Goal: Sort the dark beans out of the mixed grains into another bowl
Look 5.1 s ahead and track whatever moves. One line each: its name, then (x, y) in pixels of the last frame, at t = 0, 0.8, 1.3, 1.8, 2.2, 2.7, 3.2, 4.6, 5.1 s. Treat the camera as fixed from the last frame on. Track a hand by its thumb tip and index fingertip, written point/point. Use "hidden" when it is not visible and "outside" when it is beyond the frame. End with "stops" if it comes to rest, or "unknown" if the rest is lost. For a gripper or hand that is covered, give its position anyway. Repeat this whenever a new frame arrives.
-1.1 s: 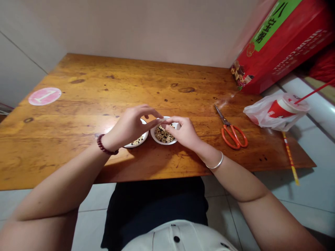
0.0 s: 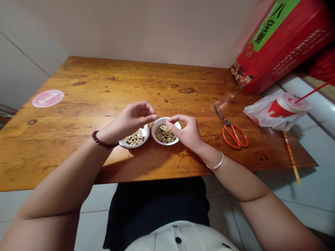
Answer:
small dark bean: (158, 116) (164, 119) (163, 119) (164, 120) (162, 121) hidden hidden hidden hidden
left hand: (158, 118)/(153, 118) (168, 122)/(158, 119) (166, 122)/(158, 119) (166, 124)/(159, 120) (160, 123)/(159, 122) (159, 119)/(159, 117) (150, 116)/(151, 116) (137, 133)/(129, 137) (159, 117)/(156, 117)

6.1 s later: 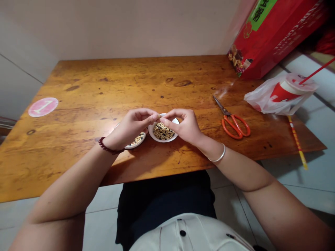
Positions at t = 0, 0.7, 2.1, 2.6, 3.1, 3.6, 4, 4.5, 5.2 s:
left hand: (160, 117)/(159, 120) (160, 116)/(159, 121) (160, 118)/(158, 115) (159, 115)/(156, 110) (158, 114)/(157, 111) (158, 112)/(157, 111) (161, 116)/(158, 113) (159, 122)/(158, 121) (145, 116)/(144, 116)
right hand: (159, 120)/(160, 121) (158, 122)/(160, 120) (160, 120)/(159, 119) (161, 120)/(161, 122) (160, 120)/(161, 122) (160, 120)/(161, 121) (160, 120)/(160, 122) (157, 127)/(155, 121) (160, 119)/(162, 120)

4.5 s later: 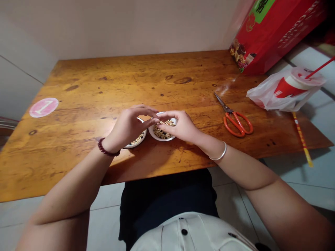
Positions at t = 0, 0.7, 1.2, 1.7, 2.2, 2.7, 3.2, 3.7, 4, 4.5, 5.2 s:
left hand: (159, 121)/(158, 120) (144, 115)/(143, 115) (151, 128)/(155, 132) (148, 125)/(160, 126) (145, 123)/(155, 123) (134, 132)/(131, 133) (137, 133)/(132, 137) (158, 115)/(158, 115) (161, 117)/(162, 117) (161, 117)/(163, 118) (159, 119)/(159, 116)
right hand: (157, 126)/(155, 120) (160, 118)/(161, 118) (162, 120)/(159, 121) (161, 117)/(159, 117) (161, 113)/(160, 117) (162, 113)/(160, 112) (160, 116)/(161, 116) (161, 118)/(162, 119) (160, 121)/(163, 121) (161, 122)/(164, 121) (158, 120)/(157, 118)

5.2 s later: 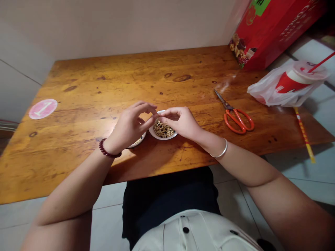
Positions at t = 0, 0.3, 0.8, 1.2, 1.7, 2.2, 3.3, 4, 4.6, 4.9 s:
left hand: (158, 118)/(158, 115) (156, 117)/(156, 115) (134, 131)/(134, 125) (138, 133)/(135, 135) (149, 116)/(145, 113) (157, 114)/(151, 113) (156, 119)/(155, 119) (132, 135)/(138, 129) (141, 128)/(140, 129) (157, 114)/(159, 113)
right hand: (157, 119)/(157, 117) (159, 117)/(155, 115) (159, 118)/(158, 115) (158, 118)/(159, 117) (159, 119)/(160, 118) (159, 120)/(162, 120) (158, 122)/(153, 119) (161, 115)/(161, 112) (160, 116)/(162, 115) (160, 119)/(160, 118)

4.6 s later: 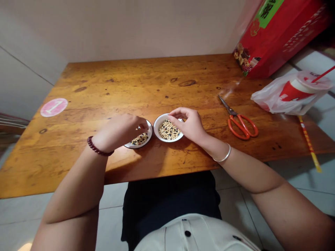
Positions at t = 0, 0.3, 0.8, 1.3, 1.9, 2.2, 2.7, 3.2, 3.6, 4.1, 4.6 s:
left hand: (147, 128)/(147, 130) (166, 115)/(166, 115) (167, 117)/(169, 116) (168, 116)/(170, 119) (169, 118)/(167, 119) (167, 119)/(166, 118) (163, 117)/(165, 114) (161, 114)/(162, 108) (161, 114)/(162, 107) (163, 116)/(164, 108) (165, 120)/(169, 114)
right hand: (167, 117)/(169, 117) (168, 120)/(167, 120) (168, 120)/(168, 120) (168, 121)/(168, 121) (168, 121)/(168, 121) (168, 122)/(167, 122) (165, 121)/(165, 119) (166, 118)/(162, 113) (167, 118)/(165, 117) (165, 121)/(166, 112) (165, 125)/(174, 114)

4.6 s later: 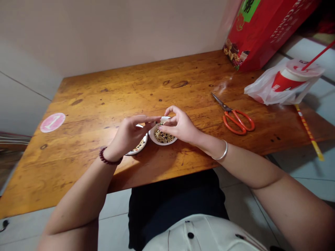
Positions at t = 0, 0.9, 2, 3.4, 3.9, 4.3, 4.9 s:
right hand: (158, 130)/(166, 118) (159, 130)/(167, 118) (160, 129)/(168, 118) (157, 128)/(162, 118) (157, 130)/(159, 118) (156, 128)/(155, 126) (159, 123)/(161, 125)

